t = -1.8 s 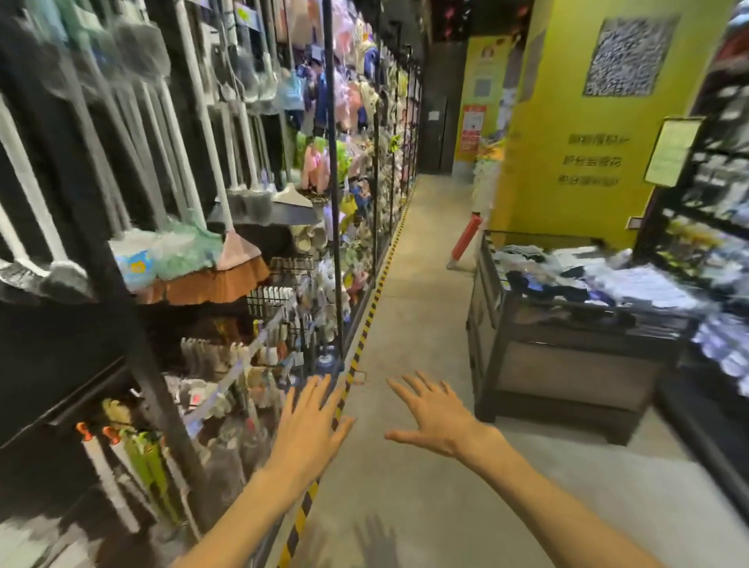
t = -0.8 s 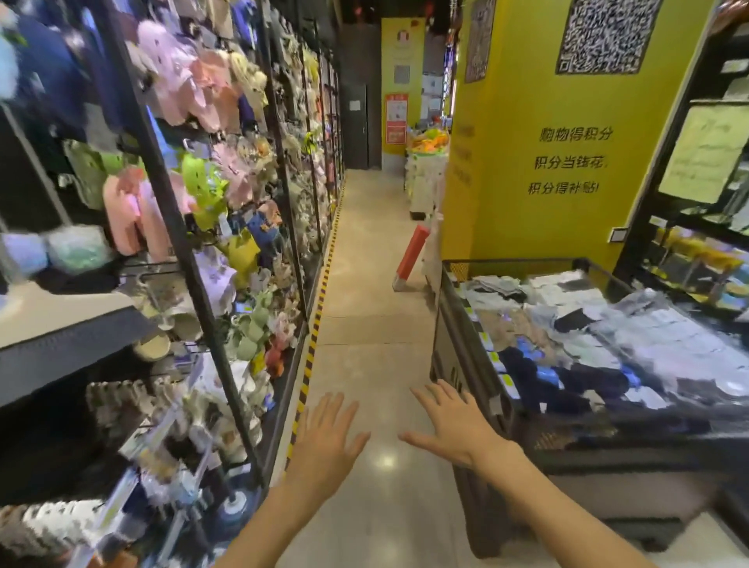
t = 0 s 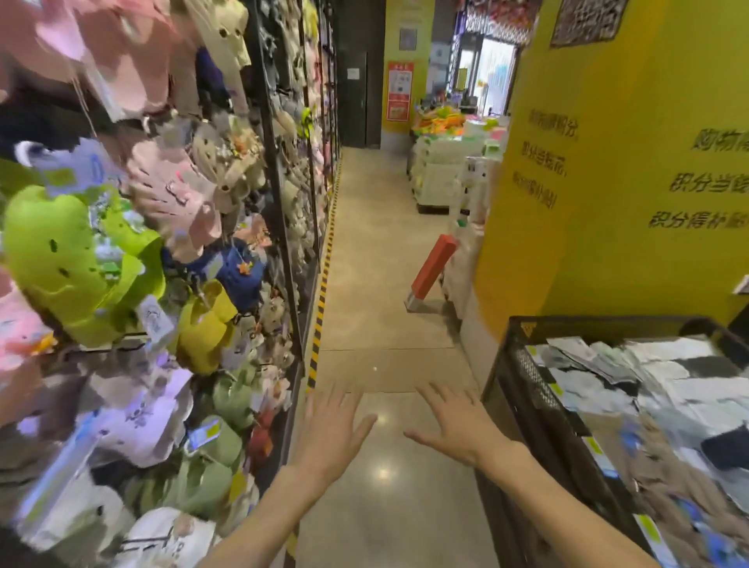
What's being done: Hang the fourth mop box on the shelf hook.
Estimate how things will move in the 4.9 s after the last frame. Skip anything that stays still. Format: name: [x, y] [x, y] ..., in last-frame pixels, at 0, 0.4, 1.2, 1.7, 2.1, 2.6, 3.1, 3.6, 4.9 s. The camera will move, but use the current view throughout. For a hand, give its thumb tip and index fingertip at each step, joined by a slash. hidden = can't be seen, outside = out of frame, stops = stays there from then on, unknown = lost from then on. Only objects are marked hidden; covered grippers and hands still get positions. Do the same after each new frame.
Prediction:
red mop box: [431, 272] [431, 272] [431, 272] [431, 272] [431, 272] [431, 272] [438, 273] [438, 274] [442, 238]
left hand: [376, 413]/[362, 385] [379, 302]/[368, 296] [384, 218]/[380, 225] [403, 202]/[403, 206] [420, 201]/[420, 206] [432, 222]/[433, 224] [434, 243]/[445, 241] [434, 247]/[444, 246] [434, 203]/[449, 202]
right hand: [403, 426]/[418, 380] [399, 314]/[408, 293] [398, 230]/[406, 224] [412, 209]/[423, 210] [429, 205]/[439, 212] [438, 221]/[447, 226] [440, 237]/[451, 242] [439, 244]/[452, 244] [437, 202]/[452, 204]

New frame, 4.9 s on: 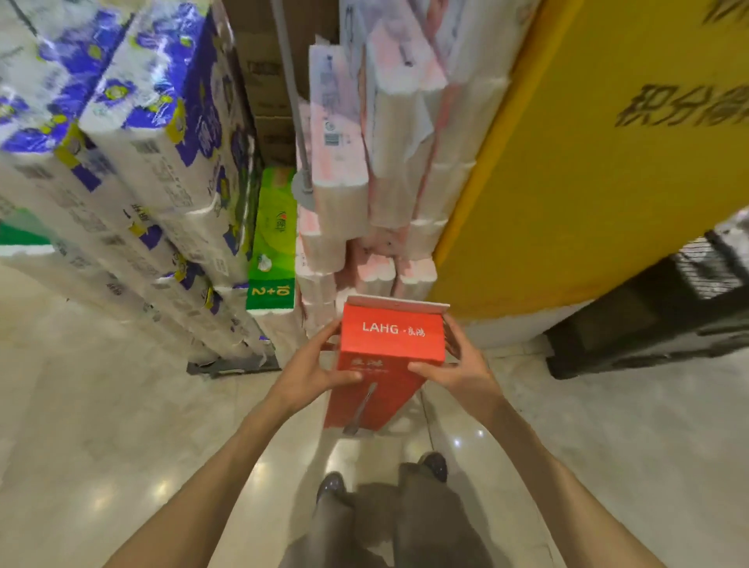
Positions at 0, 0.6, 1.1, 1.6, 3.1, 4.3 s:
red mop box: [384, 365] [628, 353] outside outside outside outside
left hand: [365, 376]/[350, 318] outside/[722, 265] outside outside outside outside
right hand: [409, 367]/[431, 314] outside outside outside outside outside

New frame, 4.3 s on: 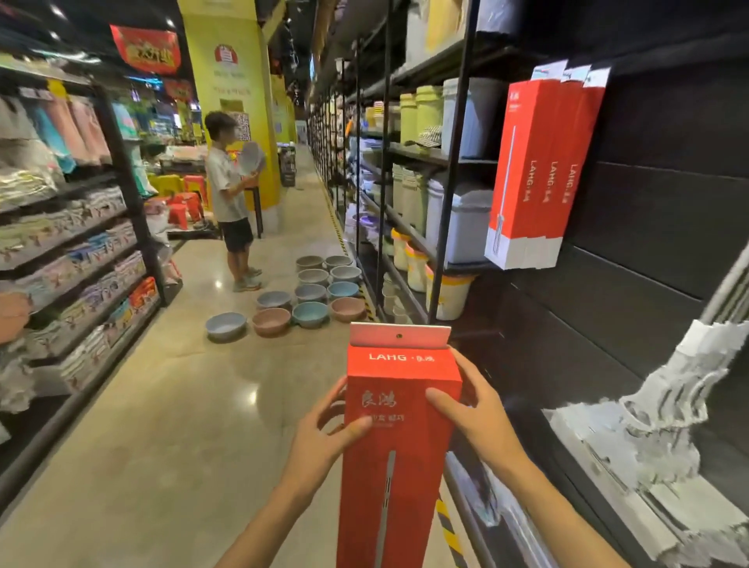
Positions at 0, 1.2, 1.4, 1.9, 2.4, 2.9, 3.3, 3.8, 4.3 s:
red mop box: [394, 454] [417, 202] [414, 178] [418, 149] [442, 138] [463, 137] stops
left hand: [373, 419]/[353, 376] [427, 211]/[429, 199] [432, 192]/[439, 185] [449, 152]/[458, 143] [460, 115]/[471, 107] [478, 100]/[487, 94] [484, 104]/[495, 100] [485, 106]/[497, 106] [480, 109]/[499, 110]
right hand: [427, 389]/[443, 344] [447, 199]/[468, 182] [449, 183]/[471, 165] [457, 134]/[487, 116] [472, 95]/[496, 70] [487, 81]/[524, 52] [503, 86]/[516, 66] [506, 91]/[525, 70] [508, 95]/[522, 81]

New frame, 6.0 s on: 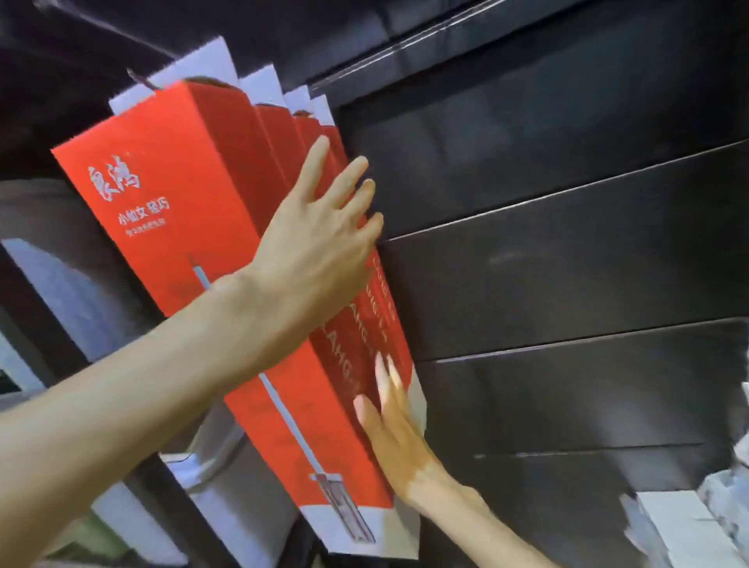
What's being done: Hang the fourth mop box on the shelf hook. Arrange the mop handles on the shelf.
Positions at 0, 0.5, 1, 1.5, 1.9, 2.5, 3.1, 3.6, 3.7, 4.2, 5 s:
red mop box: [263, 328] [276, 307] [286, 291] [286, 291] [286, 291] [286, 291] [286, 291] [286, 291] [286, 291] [286, 291] hidden

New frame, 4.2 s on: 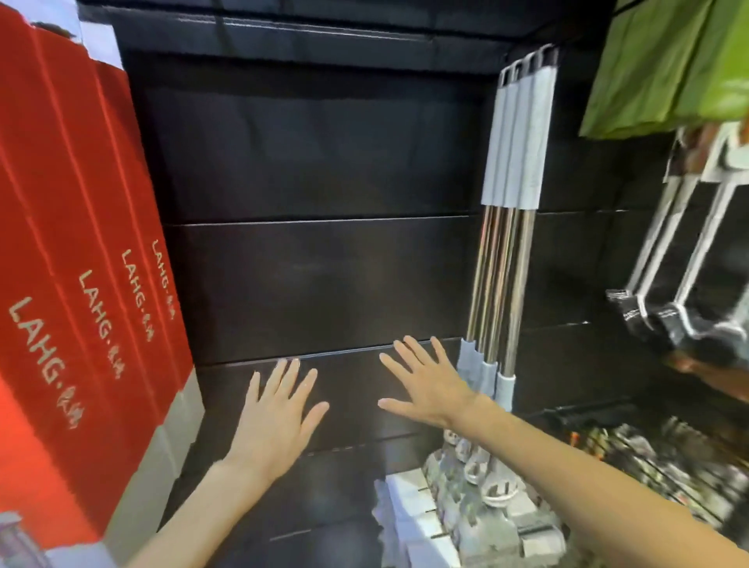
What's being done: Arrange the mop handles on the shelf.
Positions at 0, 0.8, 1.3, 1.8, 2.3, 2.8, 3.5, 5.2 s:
bunch of white and steel mops: [496, 305] [496, 305] [498, 290] [498, 288] [502, 285] [503, 287] [500, 293] hidden
left hand: [327, 399]/[311, 376] [472, 346]/[456, 327] [482, 327]/[468, 313] [486, 328]/[469, 315] [488, 326]/[471, 314] [488, 326]/[472, 314] [480, 338]/[472, 309] unknown
right hand: [381, 399]/[383, 353] [466, 313]/[456, 276] [478, 304]/[464, 266] [481, 304]/[465, 266] [483, 311]/[469, 273] stops

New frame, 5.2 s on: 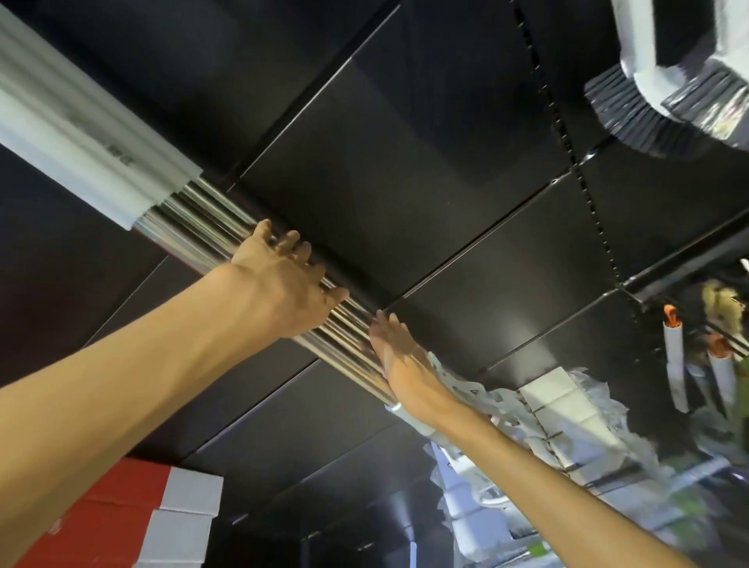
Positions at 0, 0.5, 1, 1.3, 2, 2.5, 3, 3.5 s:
bunch of white and steel mops: hidden [312, 321] [308, 315] [307, 309] [328, 287] [343, 271] [319, 275] [311, 291]

